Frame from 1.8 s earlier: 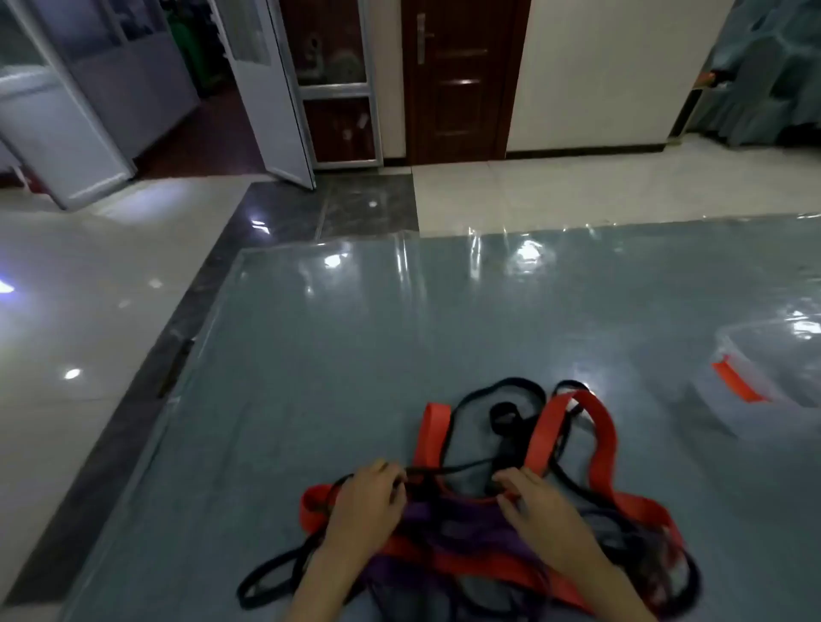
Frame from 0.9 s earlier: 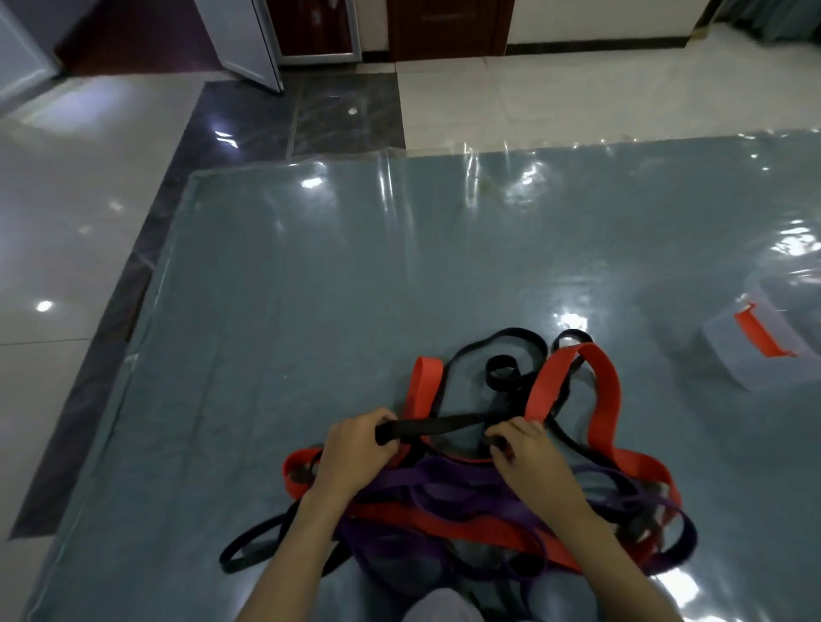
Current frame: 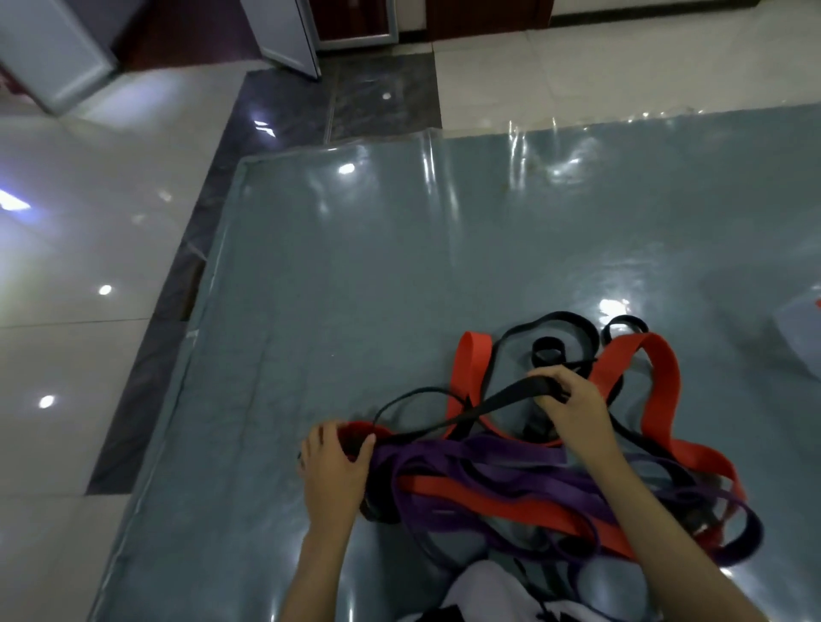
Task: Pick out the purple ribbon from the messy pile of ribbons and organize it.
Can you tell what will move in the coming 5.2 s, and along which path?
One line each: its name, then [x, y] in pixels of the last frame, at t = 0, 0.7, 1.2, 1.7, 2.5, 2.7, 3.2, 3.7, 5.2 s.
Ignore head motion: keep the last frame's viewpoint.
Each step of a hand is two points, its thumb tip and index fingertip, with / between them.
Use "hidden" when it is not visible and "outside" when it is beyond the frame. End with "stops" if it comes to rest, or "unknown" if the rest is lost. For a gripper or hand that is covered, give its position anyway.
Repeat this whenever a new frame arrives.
purple ribbon: [494, 475] [494, 475] [494, 475] [494, 475] [489, 471] [489, 465] [503, 474] [510, 483] [520, 485]
purple ribbon: hidden hidden hidden hidden [467, 526] [469, 520] [480, 534] [487, 539] [479, 542]
black ribbon: [481, 408] [494, 525] [496, 525] [487, 546] [537, 576] stops
left hand: [373, 437]/[352, 434] [416, 502]/[403, 455] [356, 485]/[352, 481] [342, 489]/[338, 480] [392, 504]/[379, 450] [385, 491]/[367, 450] [386, 469]/[400, 479] [415, 489]/[411, 462] [417, 508]/[407, 486]
right hand: [539, 397]/[528, 381] [513, 476]/[530, 484] [525, 469]/[540, 472] [538, 465]/[546, 428] [582, 527]/[581, 500] [592, 513]/[592, 482] [599, 504]/[610, 489] [609, 510]/[612, 495] [571, 508]/[570, 503]

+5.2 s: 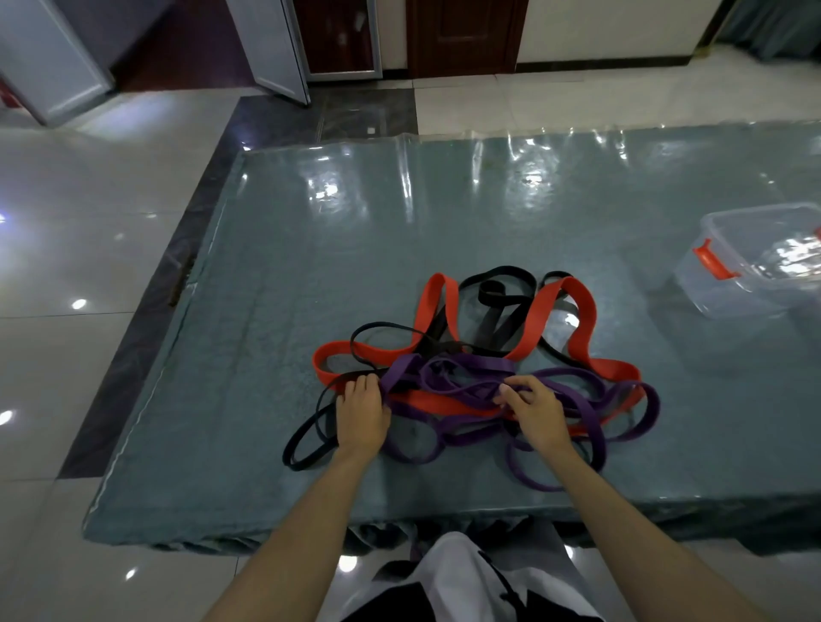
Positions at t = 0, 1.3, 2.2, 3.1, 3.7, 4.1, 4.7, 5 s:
purple ribbon: [468, 387] [465, 387] [482, 390] [486, 392] [479, 403] [466, 394] [454, 355] [491, 393]
purple ribbon: [430, 404] [390, 396] [367, 409] stops
left hand: [383, 402]/[376, 386] [359, 408]/[356, 365] [450, 424]/[445, 425] [472, 421]/[466, 412] [440, 388]/[457, 406] [447, 393]/[442, 368] [447, 400]/[421, 362] [435, 355]/[429, 338]
right hand: [504, 389]/[504, 388] [503, 388]/[505, 380] [542, 413]/[545, 415] [506, 414]/[499, 429] [480, 425]/[475, 396] [497, 402]/[485, 403] [454, 319]/[449, 310] [490, 353]/[480, 341]

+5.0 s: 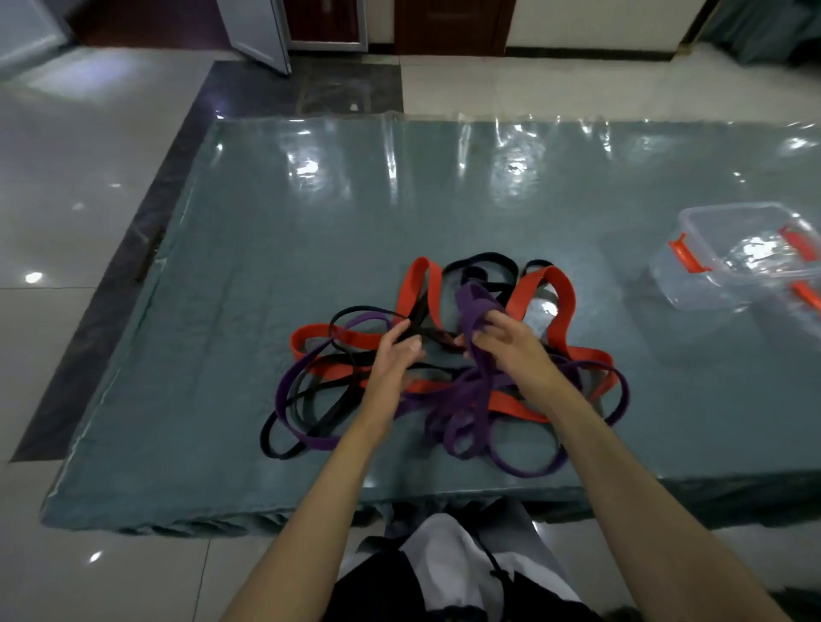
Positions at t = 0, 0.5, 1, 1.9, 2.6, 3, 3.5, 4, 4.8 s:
purple ribbon: [472, 378] [419, 412] [454, 403] [460, 384] [431, 347] [430, 300] [457, 296] [493, 316] [628, 299]
left hand: [418, 339]/[412, 322] [393, 379]/[381, 352] [435, 431]/[442, 388] [440, 422]/[442, 390] [460, 323]/[448, 266] [465, 273]/[447, 203] [429, 325]/[415, 272] [522, 332]/[497, 311] [676, 295]/[684, 268]
right hand: [473, 338]/[463, 326] [463, 407]/[456, 394] [521, 418]/[534, 383] [521, 351]/[533, 354] [513, 363]/[511, 339] [472, 348]/[467, 355] [467, 240]/[470, 209] [496, 259]/[496, 239] [676, 322]/[659, 322]

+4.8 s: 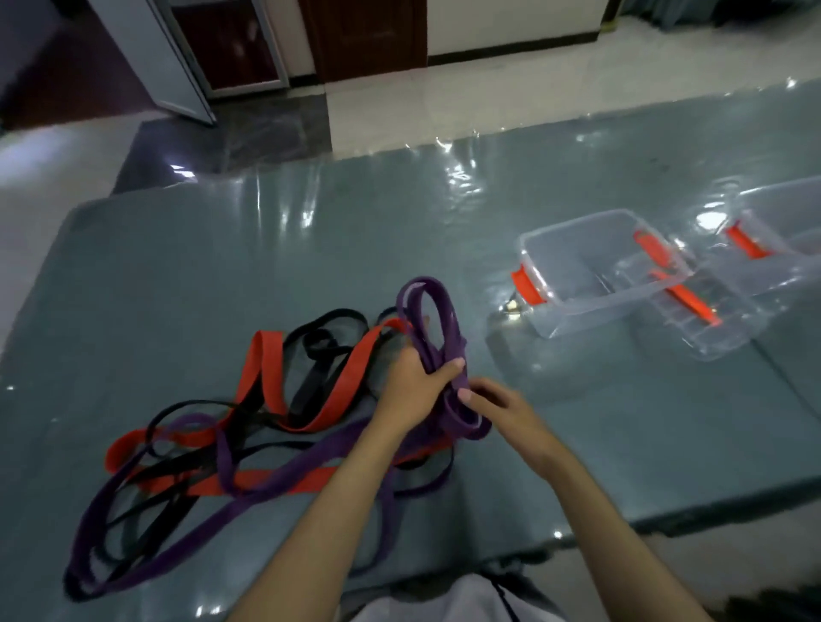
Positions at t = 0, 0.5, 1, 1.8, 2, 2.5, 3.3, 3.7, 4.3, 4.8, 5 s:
purple ribbon: [440, 359] [606, 376] [628, 403] [628, 422] stops
purple ribbon: [263, 485] [263, 485] [263, 485] [263, 485] [263, 485] [300, 473] [318, 454] [315, 440] [289, 396] [304, 383] [327, 379]
left hand: [458, 362]/[457, 332] [627, 358]/[571, 310] [629, 397]/[593, 362] [471, 431]/[470, 419] [401, 461]/[402, 449] [318, 513]/[328, 482] [215, 528]/[227, 496] [206, 517]/[209, 494] [192, 383]/[171, 341] [236, 328]/[220, 315] [283, 323]/[275, 313]
right hand: [461, 393]/[453, 390] [630, 382]/[626, 374] [650, 396]/[649, 385] [548, 426]/[543, 414] [471, 466]/[474, 466] [371, 506]/[402, 480] [336, 438]/[338, 434] [342, 432]/[343, 424] [281, 426]/[286, 402] [253, 403]/[272, 378] [267, 398]/[295, 364]

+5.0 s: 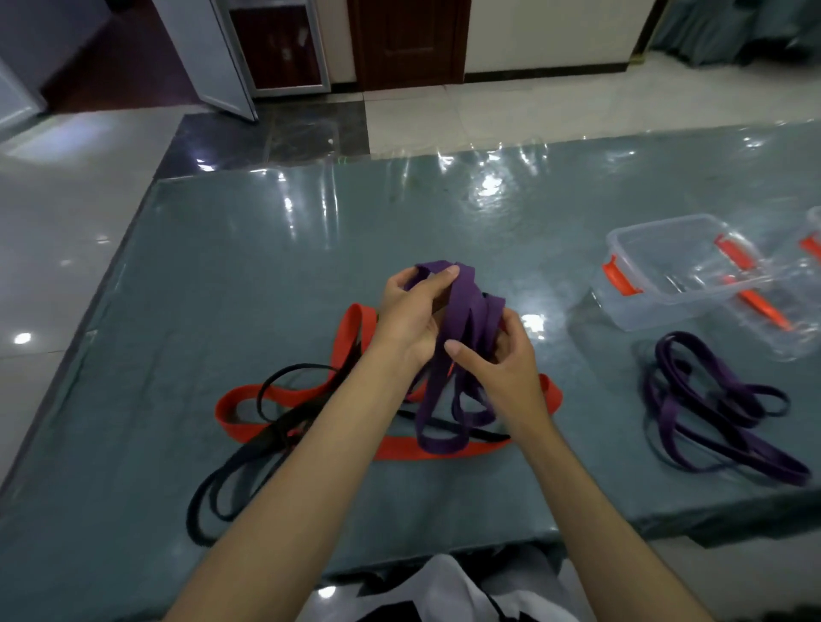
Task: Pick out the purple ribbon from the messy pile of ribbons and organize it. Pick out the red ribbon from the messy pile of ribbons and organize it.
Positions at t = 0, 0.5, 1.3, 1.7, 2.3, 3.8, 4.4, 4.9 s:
purple ribbon: [462, 340] [591, 361] [671, 396] [659, 402] [671, 399] [658, 389] stops
red ribbon: [378, 404] [378, 404] [378, 404] [378, 404] [378, 404] [404, 403] [394, 402] [391, 399]
black ribbon: [301, 417] [301, 417] [301, 417] [301, 417] [301, 417] [301, 417] [363, 405] [360, 419]
left hand: [457, 275]/[444, 268] [545, 259]/[545, 277] [689, 374]/[680, 349] [665, 391]/[656, 358] [650, 398]/[632, 363] [424, 435]/[432, 407] [325, 406]/[322, 382] [243, 412]/[214, 412]
right hand: [448, 340]/[471, 311] [609, 321]/[628, 305] [729, 342]/[721, 344] [711, 347]/[728, 344] [714, 350]/[716, 329] [479, 400]/[480, 394] [411, 395]/[397, 384] [422, 392]/[427, 382]

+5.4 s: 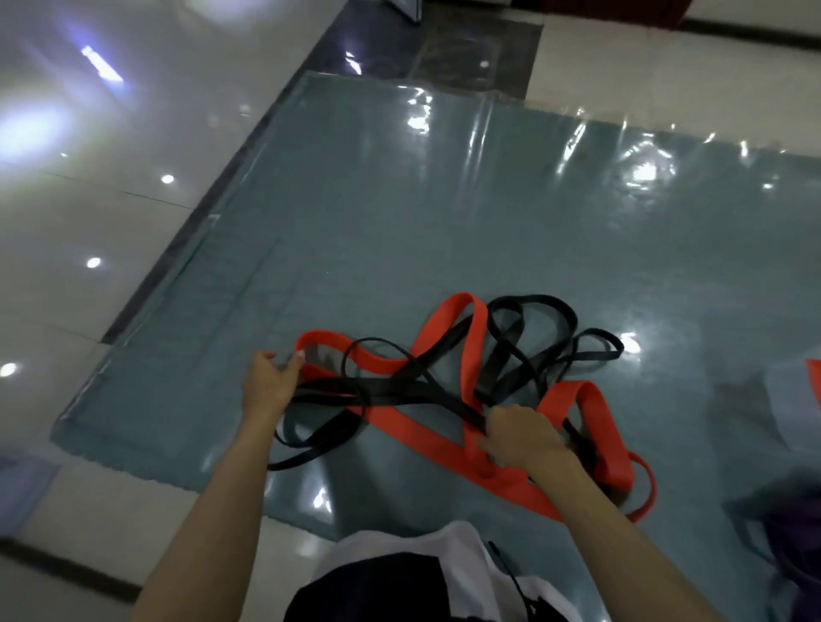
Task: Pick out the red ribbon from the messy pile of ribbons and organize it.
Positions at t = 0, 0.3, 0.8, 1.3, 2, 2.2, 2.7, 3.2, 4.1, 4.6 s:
black ribbon: [417, 389] [414, 390] [430, 389] [425, 382] [427, 367] [419, 362] [418, 362] [417, 367] [420, 369] [437, 375]
left hand: [303, 353]/[281, 361] [304, 427]/[296, 417] [388, 398]/[384, 376] [399, 372]/[397, 371] [302, 373]/[302, 370] [291, 358]/[291, 355] [289, 381]/[287, 381] [278, 372]/[281, 390] [297, 390]/[291, 383] [327, 411]/[315, 427]
right hand: [477, 431]/[494, 426] [473, 455]/[481, 449] [457, 433]/[453, 403] [429, 421]/[431, 359] [466, 380]/[465, 369] [454, 376]/[454, 373] [443, 370]/[441, 365] [448, 377]/[450, 374] [480, 402]/[485, 387] [516, 393]/[531, 398]

